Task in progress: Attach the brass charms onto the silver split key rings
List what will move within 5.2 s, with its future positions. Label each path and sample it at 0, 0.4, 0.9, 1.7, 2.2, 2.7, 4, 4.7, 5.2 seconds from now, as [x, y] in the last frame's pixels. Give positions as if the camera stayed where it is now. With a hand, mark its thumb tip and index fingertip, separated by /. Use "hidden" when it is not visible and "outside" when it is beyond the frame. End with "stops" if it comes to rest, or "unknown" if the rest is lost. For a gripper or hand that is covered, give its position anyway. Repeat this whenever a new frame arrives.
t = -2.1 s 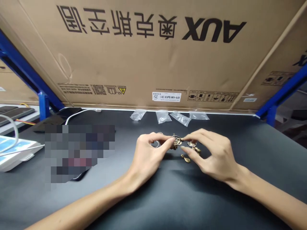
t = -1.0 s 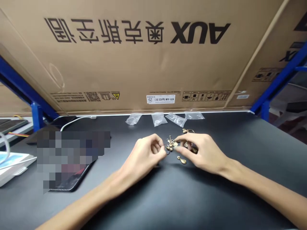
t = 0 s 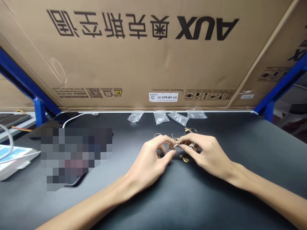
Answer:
silver split key ring: [174, 146] [179, 150] [171, 140] [170, 144] [174, 149] [171, 146] [171, 145] [164, 136] [163, 137]
brass teardrop charm: [186, 160] [186, 160] [182, 157] [179, 152] [177, 148] hidden hidden hidden hidden
brass stick charm: [172, 137] [172, 137] [172, 137] [172, 137] [172, 137] [172, 137] [172, 137] [172, 137] [175, 144]
left hand: [177, 150]/[177, 150] [179, 153]/[183, 157] [168, 148]/[170, 148] [168, 149]/[169, 151] [173, 155]/[174, 159] [172, 147]/[172, 152] [171, 149]/[171, 152] [168, 137]/[166, 141] [167, 135]/[164, 140]
right hand: [182, 146]/[178, 145] [184, 147]/[179, 147] [183, 158]/[188, 158] [183, 155]/[179, 157] [181, 150]/[178, 152] [181, 158]/[174, 158] [181, 145]/[181, 148] [181, 146]/[174, 140] [181, 148]/[178, 147]

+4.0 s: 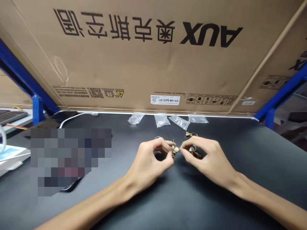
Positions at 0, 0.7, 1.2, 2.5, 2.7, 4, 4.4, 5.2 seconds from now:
silver split key ring: [173, 149] [167, 140] [165, 140] [179, 156] [174, 151] [178, 156] [176, 159] [175, 154]
brass square tag charm: [176, 149] [176, 150] hidden hidden [176, 167] hidden hidden hidden
brass stick charm: [174, 142] [174, 142] [176, 149] hidden hidden hidden hidden hidden
left hand: [174, 153]/[173, 157] [171, 141]/[168, 145] [170, 138]/[166, 144] [173, 159]/[177, 161] [172, 154]/[175, 155] [173, 160]/[178, 161] [175, 154]/[177, 155] [173, 151]/[174, 153]
right hand: [184, 150]/[183, 153] [183, 151]/[177, 144] [183, 153]/[180, 152] [186, 155]/[183, 156] [185, 160]/[181, 162] [184, 156]/[182, 158] [187, 156]/[183, 159] [190, 155]/[182, 158]

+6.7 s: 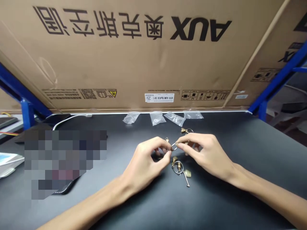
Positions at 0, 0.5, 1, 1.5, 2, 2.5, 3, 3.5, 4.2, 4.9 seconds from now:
silver split key ring: [174, 147] [176, 150] [175, 156] [155, 135] [159, 138] [165, 141] [169, 147] [159, 134] [163, 141] [168, 145]
brass gourd charm: [167, 140] [167, 140] [167, 140] [167, 140] [167, 140] [167, 140] [167, 140] [167, 140] [173, 148] [170, 149]
brass teardrop charm: hidden hidden hidden [167, 154] [171, 159] [174, 150] [172, 151] [161, 140] [165, 147] hidden
left hand: [170, 152]/[174, 153] [175, 154]/[179, 163] [173, 162]/[176, 169] [156, 137]/[157, 138] [157, 144]/[159, 146] [162, 148]/[164, 152] [167, 154]/[169, 159] [157, 141]/[160, 142] [162, 147]/[164, 150] [166, 150]/[169, 154]
right hand: [179, 145]/[176, 146] [184, 147]/[176, 146] [182, 150]/[174, 151] [174, 160]/[164, 152] [173, 160]/[169, 162] [177, 149]/[174, 150] [175, 149]/[173, 151] [175, 151]/[167, 143] [177, 148]/[175, 149] [183, 148]/[176, 146]

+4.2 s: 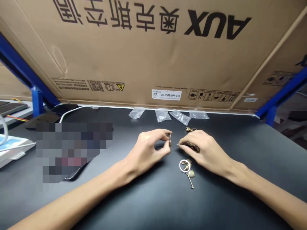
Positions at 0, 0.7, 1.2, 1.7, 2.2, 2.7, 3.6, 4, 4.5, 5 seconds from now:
silver split key ring: [170, 137] [174, 141] [170, 136] [171, 138] [172, 140] [176, 142] [179, 146] [177, 147] [174, 142] [178, 147]
brass square tag charm: hidden hidden [202, 139] [200, 138] [200, 138] [181, 144] hidden hidden hidden hidden
left hand: [168, 143]/[170, 146] [172, 147]/[175, 150] [169, 141]/[171, 145] [170, 144]/[172, 148] [170, 145]/[172, 150] [174, 148]/[177, 152] [175, 152]/[177, 154] [176, 152]/[183, 144] [173, 145]/[180, 139] [176, 152]/[184, 146]
right hand: [183, 146]/[180, 147] [190, 146]/[182, 143] [207, 133]/[206, 134] [207, 138]/[206, 140] [206, 139]/[206, 142] [188, 141]/[186, 144] [187, 149]/[181, 151] [182, 150]/[182, 155] [185, 146]/[183, 148] [185, 148]/[183, 152]

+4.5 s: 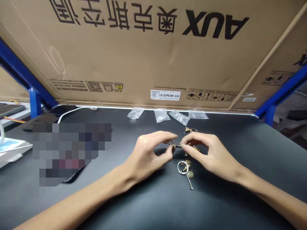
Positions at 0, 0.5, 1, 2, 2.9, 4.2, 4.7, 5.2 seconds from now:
silver split key ring: [173, 142] [177, 148] [174, 149] [179, 151] [166, 146] stops
left hand: [171, 146]/[179, 140] [175, 153]/[182, 147] [173, 145]/[176, 147] [170, 148]/[176, 148] [168, 138]/[167, 146] [147, 129]/[139, 137] stops
right hand: [184, 146]/[182, 149] [183, 149]/[182, 153] [184, 152]/[182, 157] [184, 152]/[184, 158] [193, 132]/[190, 131] [202, 124]/[210, 132] stops

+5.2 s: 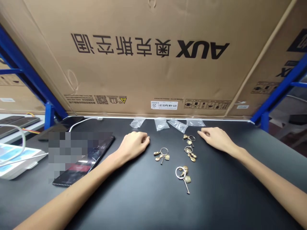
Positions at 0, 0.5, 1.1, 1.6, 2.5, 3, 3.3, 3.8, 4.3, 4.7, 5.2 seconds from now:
silver split key ring: [164, 151] [164, 151] [165, 152] [164, 148] [172, 149] [173, 151] [174, 151] [175, 151] [175, 147] [173, 152] [176, 157]
left hand: [148, 138]/[143, 146] [148, 138]/[143, 147] [164, 150]/[165, 149] [163, 147]/[162, 151] [169, 146]/[169, 148] [174, 149]/[175, 158] [174, 152]/[173, 157] [169, 154]/[174, 155] [166, 151]/[171, 150] [171, 150]/[174, 150] [166, 151]/[177, 155]
right hand: [199, 132]/[208, 140] [199, 132]/[208, 140] [199, 132]/[209, 139] [199, 130]/[208, 139] [174, 155]/[173, 157] [177, 152]/[175, 154] [179, 154]/[174, 153] [174, 156]/[171, 161] [177, 153]/[177, 163] [176, 158]/[176, 167] [174, 161]/[181, 173]

